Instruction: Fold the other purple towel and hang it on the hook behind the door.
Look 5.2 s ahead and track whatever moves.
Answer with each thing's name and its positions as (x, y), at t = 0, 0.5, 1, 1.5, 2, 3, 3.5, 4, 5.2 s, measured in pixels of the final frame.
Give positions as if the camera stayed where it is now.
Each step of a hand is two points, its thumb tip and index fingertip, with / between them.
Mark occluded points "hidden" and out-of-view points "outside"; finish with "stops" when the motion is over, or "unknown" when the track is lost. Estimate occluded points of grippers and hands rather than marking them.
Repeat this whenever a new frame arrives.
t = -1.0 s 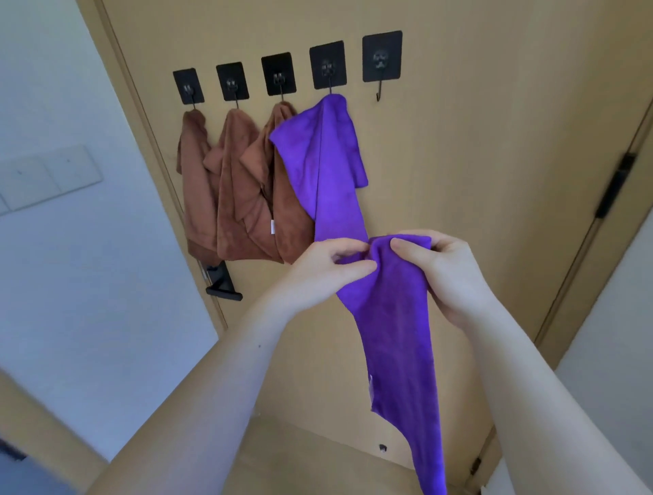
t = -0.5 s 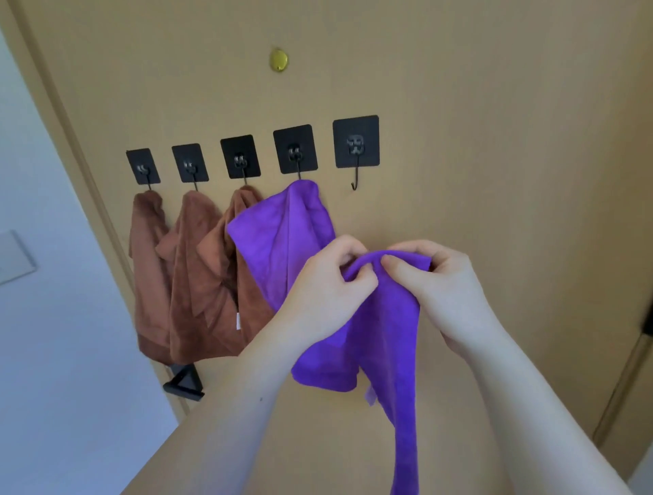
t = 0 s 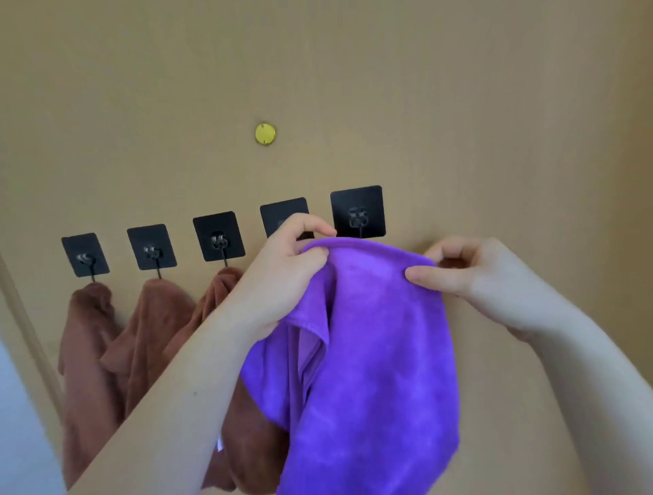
purple towel: (377, 367) (382, 338) (367, 357) (386, 384) (389, 388) (381, 369) (385, 373) (391, 405) (372, 382)
left hand: (321, 252)/(335, 239) (303, 259)/(321, 240) (355, 263)/(372, 260) (372, 262)/(370, 262) (370, 261)/(371, 262) (369, 262)/(372, 263) (373, 268)/(375, 259) (364, 259)/(367, 264) (297, 264)/(302, 262)
right hand: (408, 275)/(419, 283) (379, 219)/(396, 229) (384, 268)/(386, 271) (402, 278)/(393, 287) (349, 304)/(326, 304) (362, 402)/(342, 388) (384, 469)/(373, 456) (352, 323)/(336, 311) (273, 343)/(258, 337)

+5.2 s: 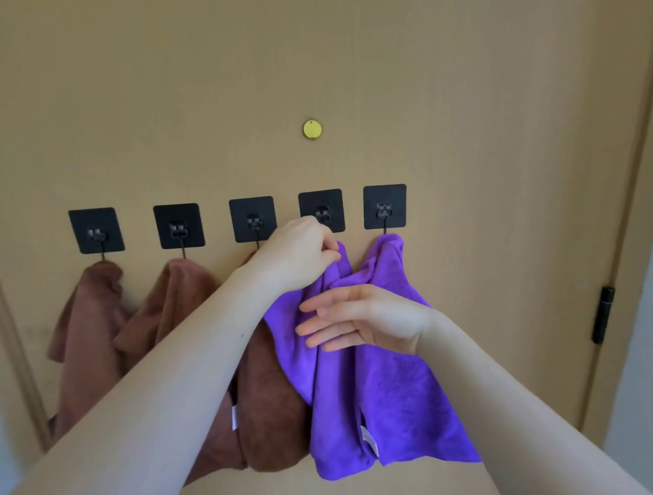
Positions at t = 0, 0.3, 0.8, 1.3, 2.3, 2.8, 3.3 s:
left hand: (336, 247)/(335, 246) (329, 248)/(335, 244) (325, 248)/(335, 242) (289, 250)/(297, 249) (244, 249)/(251, 248) (191, 265)/(197, 271) (171, 267)/(184, 264)
right hand: (321, 313)/(302, 311) (308, 305)/(295, 300) (318, 370)/(309, 370) (240, 371)/(230, 375) (235, 460)/(233, 456) (170, 364)/(161, 345) (144, 464)/(148, 470)

